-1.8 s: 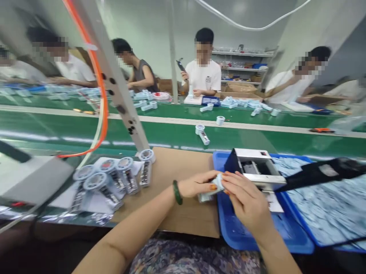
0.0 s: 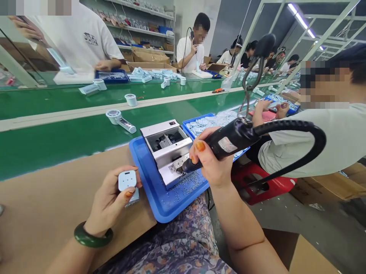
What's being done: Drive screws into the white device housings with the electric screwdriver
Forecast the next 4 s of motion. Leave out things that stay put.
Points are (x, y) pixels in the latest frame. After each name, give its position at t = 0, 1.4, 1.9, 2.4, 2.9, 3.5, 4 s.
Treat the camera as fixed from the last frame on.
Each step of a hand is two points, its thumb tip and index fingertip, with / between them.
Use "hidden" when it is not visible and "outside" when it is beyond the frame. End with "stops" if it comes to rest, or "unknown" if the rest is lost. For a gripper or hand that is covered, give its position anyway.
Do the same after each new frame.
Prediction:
black electric screwdriver: (224, 143) (224, 152) (201, 138) (187, 132) (218, 141) (243, 142) (221, 144)
small pale blue end cap: (127, 180) (148, 191) (147, 190) (137, 182) (128, 183) (143, 188) (137, 188)
left hand: (131, 184)/(132, 172) (155, 199)/(156, 181) (152, 202)/(155, 182) (142, 190)/(144, 173) (132, 186)/(137, 173) (146, 193)/(148, 179) (141, 192)/(144, 177)

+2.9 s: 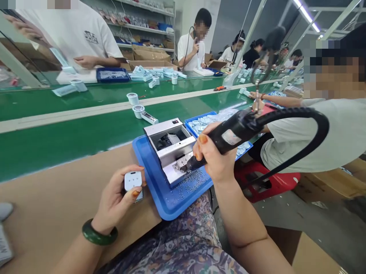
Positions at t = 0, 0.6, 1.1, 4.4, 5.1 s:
black electric screwdriver: (224, 139) (252, 140) (227, 141) (212, 136) (212, 136)
pale blue handheld fan housing: (134, 188) (141, 190) (138, 188) (75, 146) (75, 146)
pale blue handheld fan housing: outside outside outside (21, 207) (123, 205)
small pale blue end cap: (133, 181) (148, 186) (142, 186) hidden hidden
left hand: (138, 184)/(141, 171) (151, 191)/(152, 177) (146, 190)/(148, 175) (38, 214)/(48, 206) (135, 199)/(147, 180)
right hand: (199, 136)/(204, 139) (212, 128)/(221, 134) (200, 137)/(207, 139) (206, 138)/(206, 139) (152, 176)/(141, 174)

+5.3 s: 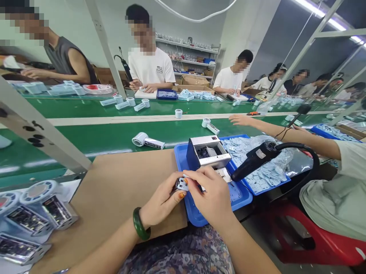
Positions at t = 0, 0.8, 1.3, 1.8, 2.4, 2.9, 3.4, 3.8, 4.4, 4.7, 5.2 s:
black electric screwdriver: (256, 159) (256, 159) (251, 154) (287, 167) (274, 165) (292, 161) (269, 170) (297, 165) (264, 158) (296, 162) (278, 159)
pale blue handheld fan housing: (180, 186) (178, 188) (179, 188) (180, 188) (183, 187) (186, 189) (191, 204) (189, 200) (187, 197) (183, 190) (187, 191)
small pale blue end cap: (186, 178) (181, 185) (180, 182) (179, 180) (182, 181) (190, 188) (204, 215) (203, 209) (193, 198) (188, 190) (193, 191)
left hand: (183, 190)/(188, 178) (184, 206)/(190, 176) (181, 187)/(182, 176) (182, 187)/(184, 174) (185, 186)/(188, 175) (192, 195)/(193, 181) (208, 225)/(210, 207) (203, 216)/(209, 200) (194, 205)/(197, 190) (191, 198)/(193, 184) (195, 201)/(198, 186)
right hand: (193, 177)/(185, 172) (193, 190)/(181, 188) (245, 156)/(248, 146) (259, 165)/(262, 162) (249, 156)/(251, 156) (284, 147)/(278, 149) (263, 153)/(259, 158) (280, 152)/(282, 155) (240, 151)/(246, 154) (278, 147)/(280, 153) (262, 145)/(268, 151)

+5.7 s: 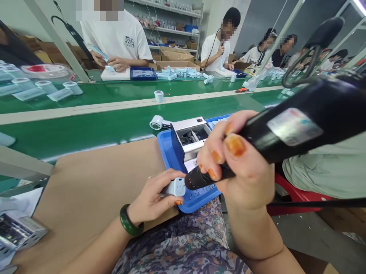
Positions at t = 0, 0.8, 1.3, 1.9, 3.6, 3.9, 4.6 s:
black electric screwdriver: (274, 135) (289, 143) (253, 141) (297, 147) (233, 150) (238, 136) (238, 136)
pale blue handheld fan housing: (173, 187) (166, 176) (163, 177) (171, 184) hidden (135, 113) (135, 113)
small pale blue end cap: (180, 186) (168, 175) (165, 175) (177, 183) hidden hidden hidden
left hand: (182, 197)/(185, 177) (170, 180)/(172, 167) (168, 181)/(171, 168) (182, 193)/(183, 175) unknown
right hand: (219, 131)/(237, 136) (260, 134)/(266, 134) (228, 133)/(236, 135) (262, 129)/(271, 134) (246, 143)/(218, 134) (236, 149)/(231, 148) (198, 198)/(184, 200)

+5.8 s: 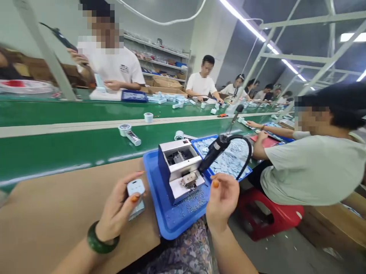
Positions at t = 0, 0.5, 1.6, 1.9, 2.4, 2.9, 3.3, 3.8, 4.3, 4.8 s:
black electric screwdriver: (213, 153) (233, 166) (231, 162) (220, 159) (241, 161) (247, 170) (232, 168) (229, 165) (229, 164) (231, 166)
pale blue handheld fan housing: (137, 203) (144, 201) (146, 199) (145, 197) (146, 198) (162, 206) (160, 204) stops
small pale blue end cap: (138, 195) (144, 192) (148, 197) (146, 194) (146, 196) (167, 205) (165, 202) stops
right hand: (206, 180)/(209, 174) (227, 161)/(224, 154) (216, 156)/(217, 160) (204, 154)/(207, 160) (225, 152)/(225, 159) (247, 153)/(239, 160) (228, 150)/(224, 158) (221, 148)/(220, 160) (221, 146)/(220, 156) (226, 149)/(222, 161)

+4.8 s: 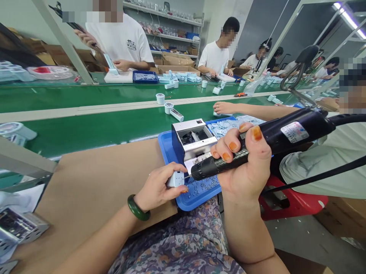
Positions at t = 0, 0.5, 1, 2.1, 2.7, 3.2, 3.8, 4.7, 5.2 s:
black electric screwdriver: (263, 143) (266, 145) (277, 150) (251, 133) (270, 148) (247, 143) (254, 148) (278, 156) (314, 168)
left hand: (188, 184)/(184, 173) (187, 184)/(184, 173) (187, 184)/(185, 172) (183, 189)/(181, 173) (184, 184)/(181, 171) (181, 184)/(179, 171) (188, 192)/(184, 175) (185, 177)/(192, 178) (201, 178)/(200, 180)
right hand: (255, 123)/(244, 139) (249, 126)/(244, 143) (241, 132)/(243, 148) (216, 128)/(221, 140) (251, 135)/(248, 143) (228, 135)/(230, 144) (247, 131)/(241, 143) (276, 139)/(264, 148) (305, 151)/(288, 156)

